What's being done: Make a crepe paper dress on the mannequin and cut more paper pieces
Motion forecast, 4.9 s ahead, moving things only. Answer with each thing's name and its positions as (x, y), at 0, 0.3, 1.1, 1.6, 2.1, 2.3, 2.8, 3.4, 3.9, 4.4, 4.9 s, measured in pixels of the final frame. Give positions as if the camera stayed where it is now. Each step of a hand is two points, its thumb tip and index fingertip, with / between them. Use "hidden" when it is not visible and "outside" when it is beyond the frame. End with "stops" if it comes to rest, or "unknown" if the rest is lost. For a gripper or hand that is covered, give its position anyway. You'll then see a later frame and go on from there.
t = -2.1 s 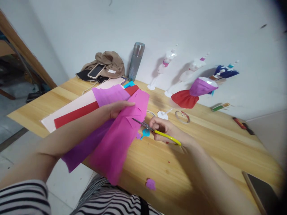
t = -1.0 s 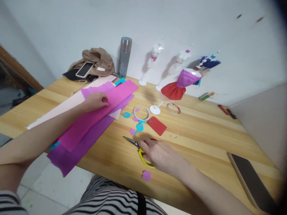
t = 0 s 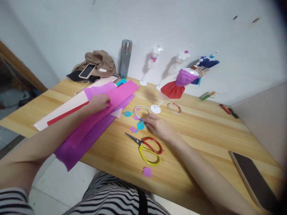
pink crepe paper strip: hidden hidden hidden (98, 116) (108, 128) (107, 128) (99, 134) (108, 110) (112, 110) (108, 112) (108, 110)
white tape roll: (142, 112) (142, 112) (141, 112) (141, 110) (146, 109) (146, 110) (146, 111) (148, 108) (148, 112) (146, 110) (144, 114)
blue paper leaf: (142, 120) (142, 120) (142, 120) (145, 115) (149, 108) (149, 108) (149, 106) (149, 109) (147, 114) (143, 113) (140, 112)
small purple paper flower: (136, 118) (136, 118) (136, 118) (135, 113) (141, 105) (140, 104) (140, 104) hidden hidden hidden hidden
left hand: (108, 104)/(108, 104) (106, 104)/(108, 101) (102, 102)/(100, 103) (111, 92)/(112, 94) (137, 104)/(133, 107) (137, 105)/(139, 101) (137, 105)/(137, 105) (132, 118)/(128, 119) (142, 112)/(143, 112) (143, 113)/(143, 114) (139, 116)/(138, 118)
right hand: (147, 123)/(141, 122) (145, 123)/(141, 124) (150, 120)/(142, 118) (147, 117)/(145, 117) (149, 113)/(150, 114) (149, 113)/(150, 114) (149, 112)/(150, 114) (150, 112)/(149, 112) (148, 116)/(143, 113) (149, 116)/(144, 112) (145, 117)/(143, 113)

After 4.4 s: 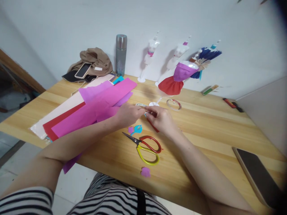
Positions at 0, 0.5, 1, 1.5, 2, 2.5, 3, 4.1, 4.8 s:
pink crepe paper strip: (104, 112) (104, 110) (104, 110) (104, 111) (106, 116) (119, 116) (126, 124) (147, 116) (196, 134)
white tape roll: (143, 108) (141, 112) (144, 107) (145, 103) (151, 99) (159, 98) (158, 96) (154, 95) (151, 88)
blue paper leaf: (140, 111) (136, 111) (135, 119) (130, 124) stops
left hand: (140, 112)/(141, 113) (136, 115)/(135, 117) (130, 118)/(134, 119) (129, 118)/(134, 114) (137, 90)/(134, 95) (145, 70)/(151, 90) (144, 84)/(146, 93) (147, 91)/(147, 96) (143, 86)/(140, 89)
right hand: (147, 115)/(141, 111) (142, 116)/(140, 112) (148, 109)/(148, 107) (149, 108)/(150, 106) (163, 106)/(161, 105) (173, 106)/(172, 104) (187, 104)/(180, 88) (163, 106)/(164, 107) (201, 103)/(201, 102)

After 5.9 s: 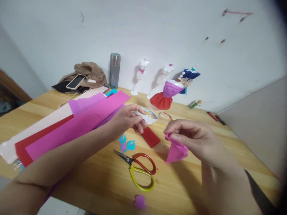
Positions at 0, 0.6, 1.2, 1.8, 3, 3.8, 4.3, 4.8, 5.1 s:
pink crepe paper strip: (177, 149) (170, 144) (168, 144) (198, 170) (160, 153) (176, 159) (165, 142) (156, 145) (154, 144)
white tape roll: (146, 113) (151, 119) (152, 121) (155, 116) (154, 116) (153, 121) (149, 123) (145, 128) (143, 127)
left hand: (143, 119)/(143, 115) (148, 123)/(148, 122) (148, 126)/(148, 128) (148, 119)/(146, 127) (147, 123)/(144, 130) (149, 126)/(148, 129) (149, 131)/(148, 136) (155, 138)/(145, 139) (151, 131)/(140, 135)
right hand: (167, 136)/(167, 138) (161, 132)/(164, 137) (162, 131)/(163, 139) (186, 148)/(188, 156) (159, 141)/(155, 149) (159, 142)/(160, 144) (160, 135)/(165, 132) (153, 135)/(159, 138) (150, 136)/(159, 141)

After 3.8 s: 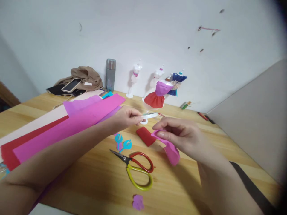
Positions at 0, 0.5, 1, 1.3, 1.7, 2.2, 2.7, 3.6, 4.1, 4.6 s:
pink crepe paper strip: (170, 147) (159, 134) (152, 138) (149, 136) (149, 123) (159, 116) (137, 113) (147, 115) (152, 116) (152, 113)
white tape roll: (148, 116) (145, 118) (140, 123) (139, 121) (137, 111) (128, 99) (128, 100) (126, 101) (139, 108) (135, 107)
left hand: (144, 120)/(143, 124) (144, 125)/(144, 131) (150, 131)/(141, 133) (146, 125)/(136, 130) (139, 113)/(135, 118) (130, 100)/(127, 106) (131, 102)/(127, 108) (126, 94)/(128, 99) (148, 107)/(148, 113) (135, 111)/(135, 111)
right hand: (154, 132)/(155, 135) (155, 127)/(159, 124) (148, 128)/(154, 130) (146, 130)/(154, 133) (152, 129)/(149, 110) (179, 120)/(181, 123) (164, 120)/(161, 116) unknown

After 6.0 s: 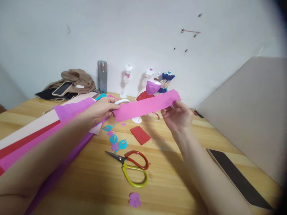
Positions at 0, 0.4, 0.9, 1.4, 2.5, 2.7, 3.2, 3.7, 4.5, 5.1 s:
pink crepe paper strip: (147, 106) (145, 110) (131, 123) (142, 130) (150, 133) (154, 136) (144, 129) (147, 137) (146, 133) (144, 132)
white tape roll: (122, 104) (122, 104) (130, 113) (130, 112) (134, 116) (135, 116) (136, 114) stops
left hand: (122, 108)/(123, 105) (123, 109)/(123, 107) (129, 118)/(129, 117) (128, 116)/(126, 115) (132, 111)/(131, 119) (131, 114)/(130, 119) (132, 117)/(131, 121) (132, 118)/(130, 123) (133, 119)/(137, 123) (134, 121)/(138, 124)
right hand: (173, 101)/(176, 102) (187, 96)/(177, 102) (150, 125)/(148, 121) (146, 131)/(147, 130) (145, 136)/(149, 137) (146, 130)/(151, 137) (147, 131)/(149, 136) (139, 126)/(145, 133) (140, 121)/(143, 127) (138, 122)/(142, 127)

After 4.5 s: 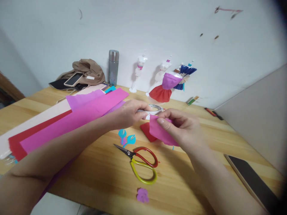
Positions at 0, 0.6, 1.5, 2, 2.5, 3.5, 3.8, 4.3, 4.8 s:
pink crepe paper strip: (161, 131) (159, 130) (157, 130) (156, 132) (156, 129) (158, 128) stops
white tape roll: (150, 109) (151, 110) (150, 111) (150, 112) (150, 110) (152, 111) (152, 111) (152, 111) (150, 102)
left hand: (146, 115)/(150, 119) (147, 116)/(151, 120) (147, 118)/(150, 122) (149, 118)/(147, 123) (148, 116)/(146, 121) (151, 116)/(151, 120) (151, 116)/(151, 121) (152, 118)/(152, 121) (153, 116)/(157, 114)
right hand: (155, 118)/(158, 124) (153, 118)/(156, 123) (157, 117)/(157, 123) (156, 119)/(156, 125) (158, 121)/(160, 127) (157, 118)/(156, 123) (157, 119)/(158, 123) (158, 117)/(163, 122) (157, 114)/(154, 115)

